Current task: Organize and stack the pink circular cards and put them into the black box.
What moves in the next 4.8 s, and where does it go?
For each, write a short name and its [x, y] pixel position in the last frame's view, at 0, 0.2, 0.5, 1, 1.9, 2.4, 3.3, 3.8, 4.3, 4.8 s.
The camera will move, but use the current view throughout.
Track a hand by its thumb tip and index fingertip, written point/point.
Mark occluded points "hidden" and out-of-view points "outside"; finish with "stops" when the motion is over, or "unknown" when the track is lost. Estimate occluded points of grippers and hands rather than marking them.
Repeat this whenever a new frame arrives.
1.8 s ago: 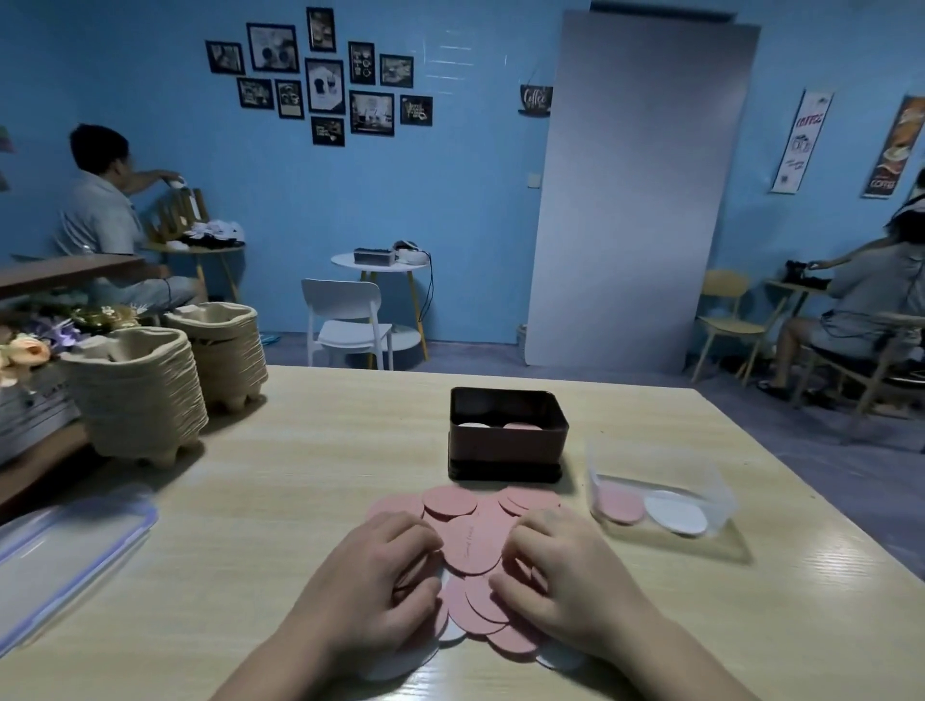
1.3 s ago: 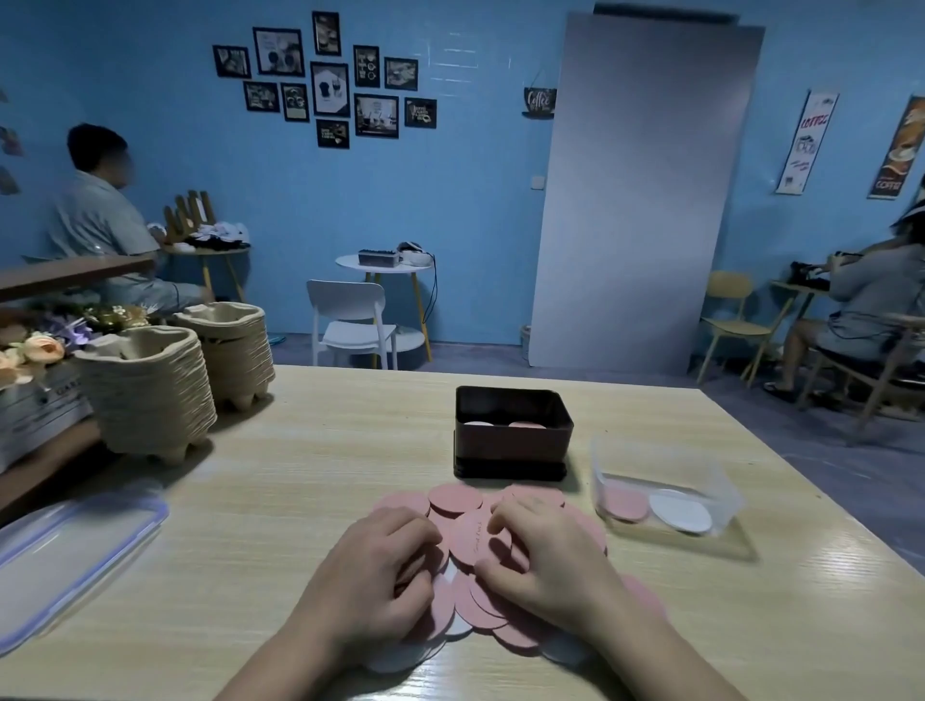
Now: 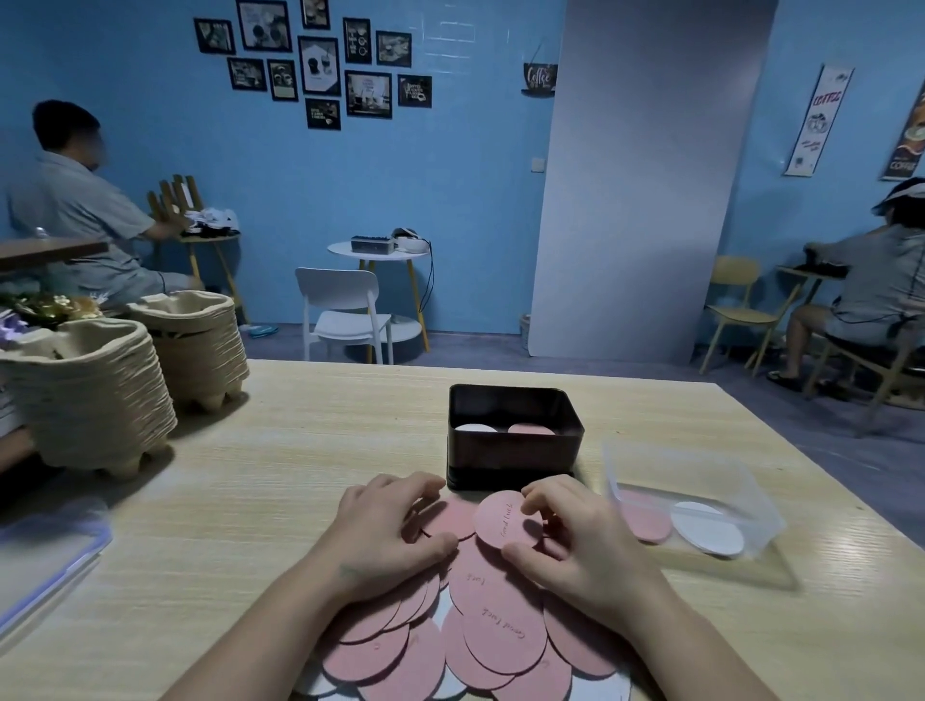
stack of pink circular cards: [506, 520] [507, 522] [510, 524] [516, 516] [490, 509] [485, 514] [478, 516] stops
left hand: [451, 535]/[448, 480] [446, 536]/[450, 482] [447, 536]/[462, 477] [466, 551]/[472, 484] [458, 537]/[468, 516] [456, 535]/[462, 516] [404, 543]/[403, 481] [471, 553]/[467, 485] [444, 540]/[442, 514] [441, 532]/[448, 517]
right hand: [507, 550]/[530, 523] [505, 553]/[529, 525] [506, 556]/[533, 527] [512, 548]/[534, 518] [504, 541]/[509, 512] [477, 560]/[495, 523] [471, 559]/[488, 516] [469, 557]/[466, 495] [474, 549]/[477, 509] [469, 552]/[477, 514]

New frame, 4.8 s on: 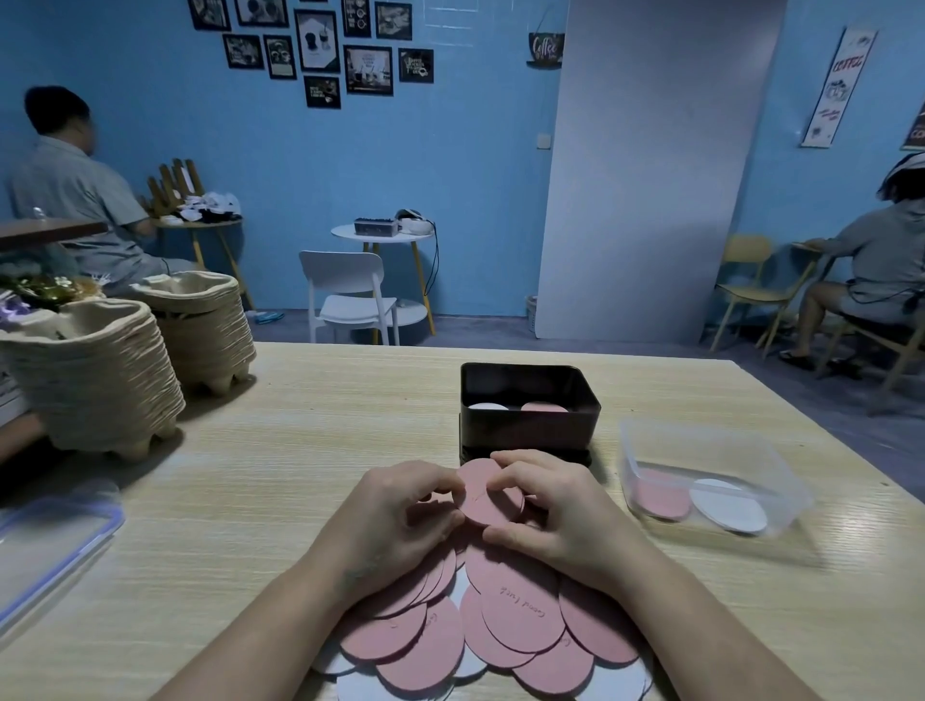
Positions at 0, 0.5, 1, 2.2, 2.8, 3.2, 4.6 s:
stack of pink circular cards: [488, 491] [488, 493] [491, 497] [479, 493] [482, 489] [485, 495] [490, 513]
left hand: [456, 510]/[463, 496] [453, 502]/[459, 478] [390, 518]/[413, 487] [477, 526]/[473, 470] [458, 519]/[465, 481] [467, 520]/[467, 477] [427, 561]/[418, 481]
right hand: [485, 530]/[492, 492] [483, 530]/[496, 498] [490, 537]/[498, 500] [482, 529]/[482, 499] [480, 530]/[491, 494] [482, 534]/[493, 499] [489, 561]/[502, 516]

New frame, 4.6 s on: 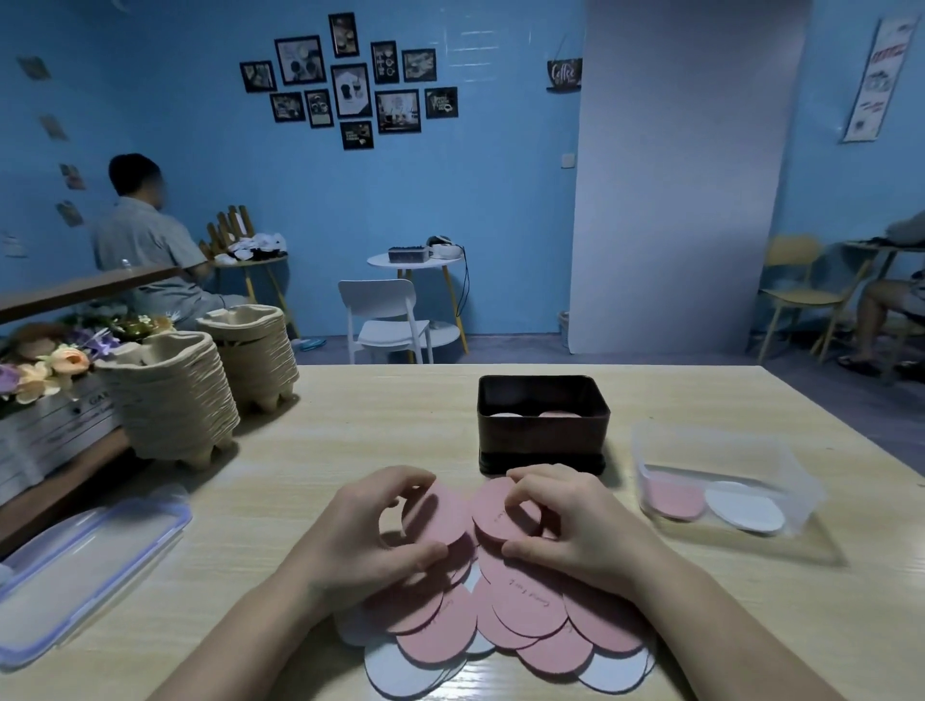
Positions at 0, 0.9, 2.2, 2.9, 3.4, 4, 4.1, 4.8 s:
stack of pink circular cards: [503, 509] [511, 473] [515, 488] [515, 496] [530, 461] [564, 383] [564, 387] [563, 412]
left hand: [444, 548]/[437, 479] [501, 499]/[499, 449] [509, 514]/[507, 458] [498, 523]/[503, 470] [507, 475]/[507, 444] [501, 417]/[500, 418] stops
right hand: [501, 551]/[514, 512] [511, 509]/[514, 471] [513, 521]/[521, 487] [512, 527]/[529, 494] [527, 489]/[545, 469] [556, 400]/[580, 390] [553, 399]/[580, 392] [557, 387]/[580, 395]

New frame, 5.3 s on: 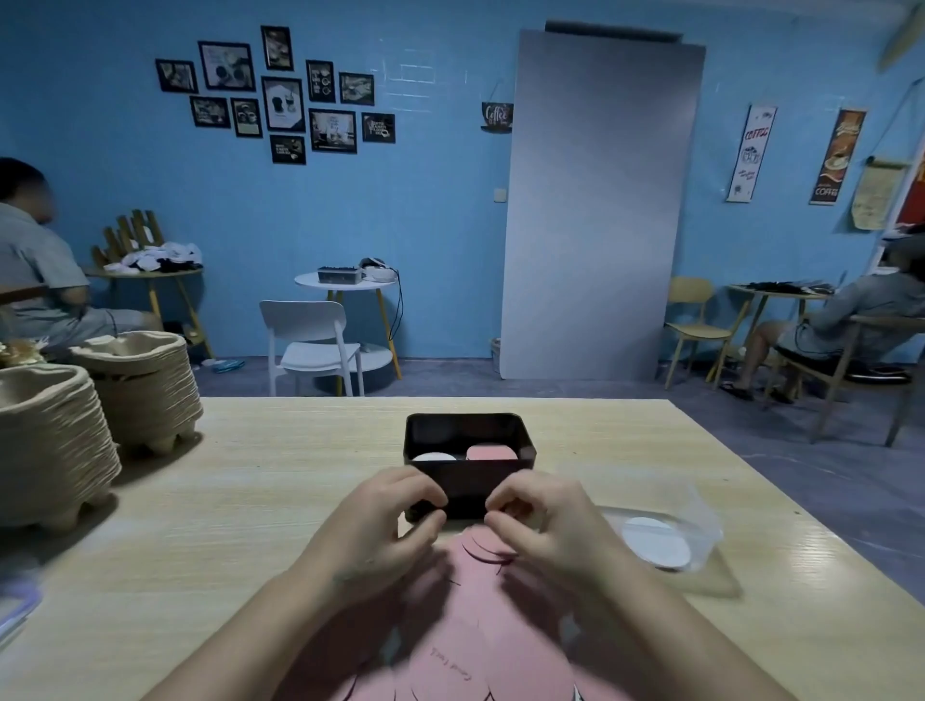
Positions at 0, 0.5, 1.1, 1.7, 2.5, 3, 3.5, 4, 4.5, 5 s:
stack of pink circular cards: hidden hidden hidden [525, 628] [450, 651] [459, 633] [461, 642] [465, 636] [460, 622] [463, 631]
left hand: [440, 515]/[443, 512] [407, 584]/[409, 578] outside/[378, 663] outside/[466, 613] outside/[447, 594] [444, 690]/[432, 629] [433, 690]/[426, 650] [430, 683]/[421, 653] [420, 653]/[436, 647] [429, 659]/[441, 629]
right hand: [493, 517]/[492, 519] [510, 609]/[514, 605] outside/[512, 647] [501, 668]/[510, 587] outside/[442, 607] [462, 682]/[471, 630] [456, 700]/[468, 634] outside/[487, 641] [463, 673]/[473, 627] [460, 691]/[472, 636]

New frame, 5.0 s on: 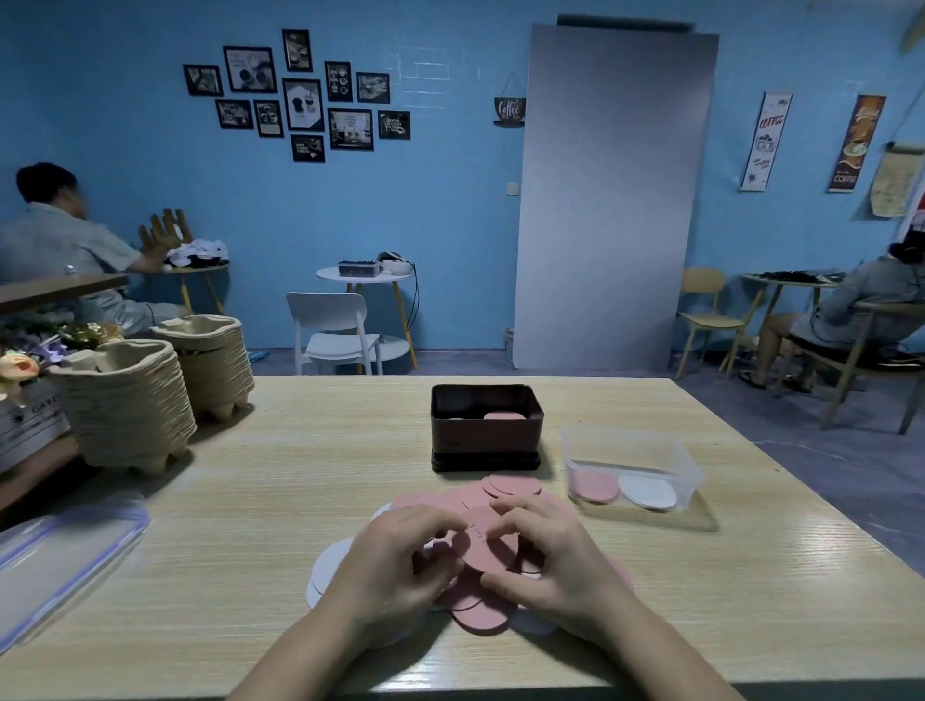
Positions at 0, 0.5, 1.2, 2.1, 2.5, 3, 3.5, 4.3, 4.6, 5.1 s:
stack of pink circular cards: [484, 539] [472, 535] [457, 517] [448, 515] [450, 521] [452, 522] [452, 522] [455, 517] [464, 517] [446, 523]
left hand: [458, 558]/[467, 536] [402, 517]/[420, 499] [398, 562]/[388, 504] [434, 547]/[427, 507] [429, 554]/[430, 530] [428, 554]/[429, 522] [433, 541]/[431, 509] [392, 552]/[383, 500] [412, 544]/[400, 486] [441, 557]/[432, 489]
right hand: [483, 580]/[491, 544] [467, 570]/[471, 523] [454, 551]/[459, 509] [459, 546]/[462, 523] [453, 556]/[460, 529] [450, 560]/[459, 532] [447, 558]/[459, 532] [448, 554]/[461, 528] [453, 549]/[457, 510] [453, 555]/[455, 524]

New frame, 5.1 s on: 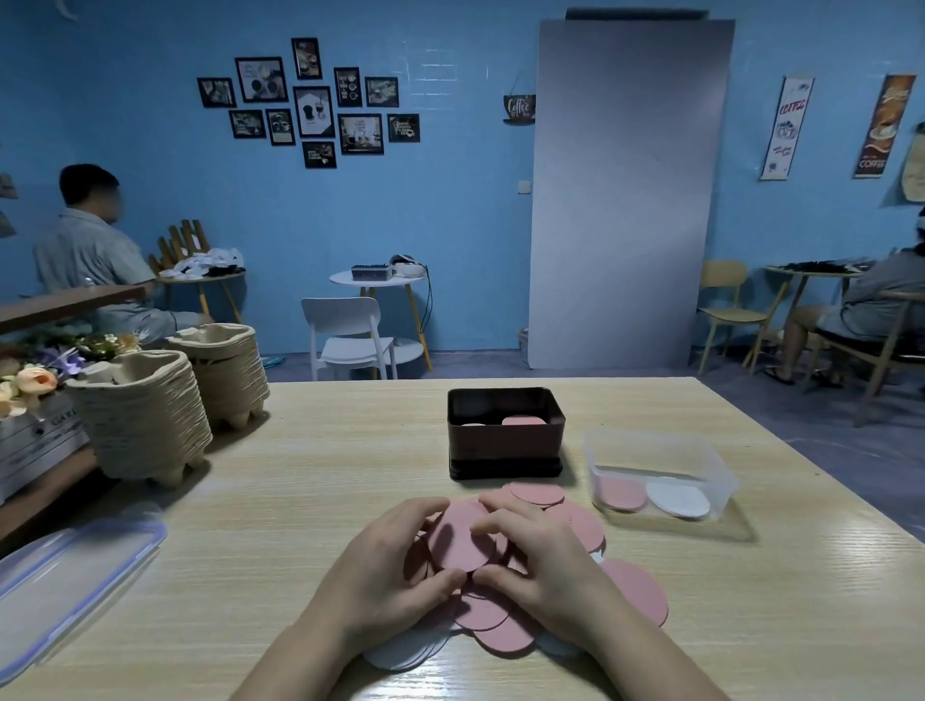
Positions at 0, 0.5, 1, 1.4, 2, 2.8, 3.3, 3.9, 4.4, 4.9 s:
stack of pink circular cards: [467, 536] [471, 536] [472, 537] [474, 538] [477, 533] [483, 536] [476, 531] [478, 530] [480, 529] [518, 435]
left hand: [463, 573]/[451, 500] [456, 569]/[453, 516] [452, 568]/[455, 514] [445, 568]/[453, 515] [389, 568]/[391, 534] [445, 577]/[438, 514] [468, 567]/[463, 503] [460, 564]/[462, 513] [470, 563]/[465, 503] [467, 462]/[467, 442]
right hand: [475, 570]/[476, 537] [473, 574]/[483, 542] [470, 578]/[486, 546] [471, 579]/[489, 547] [471, 578]/[491, 547] [471, 579]/[477, 528] [476, 570]/[481, 533] [470, 571]/[484, 534] [474, 571]/[487, 531] [516, 462]/[528, 445]

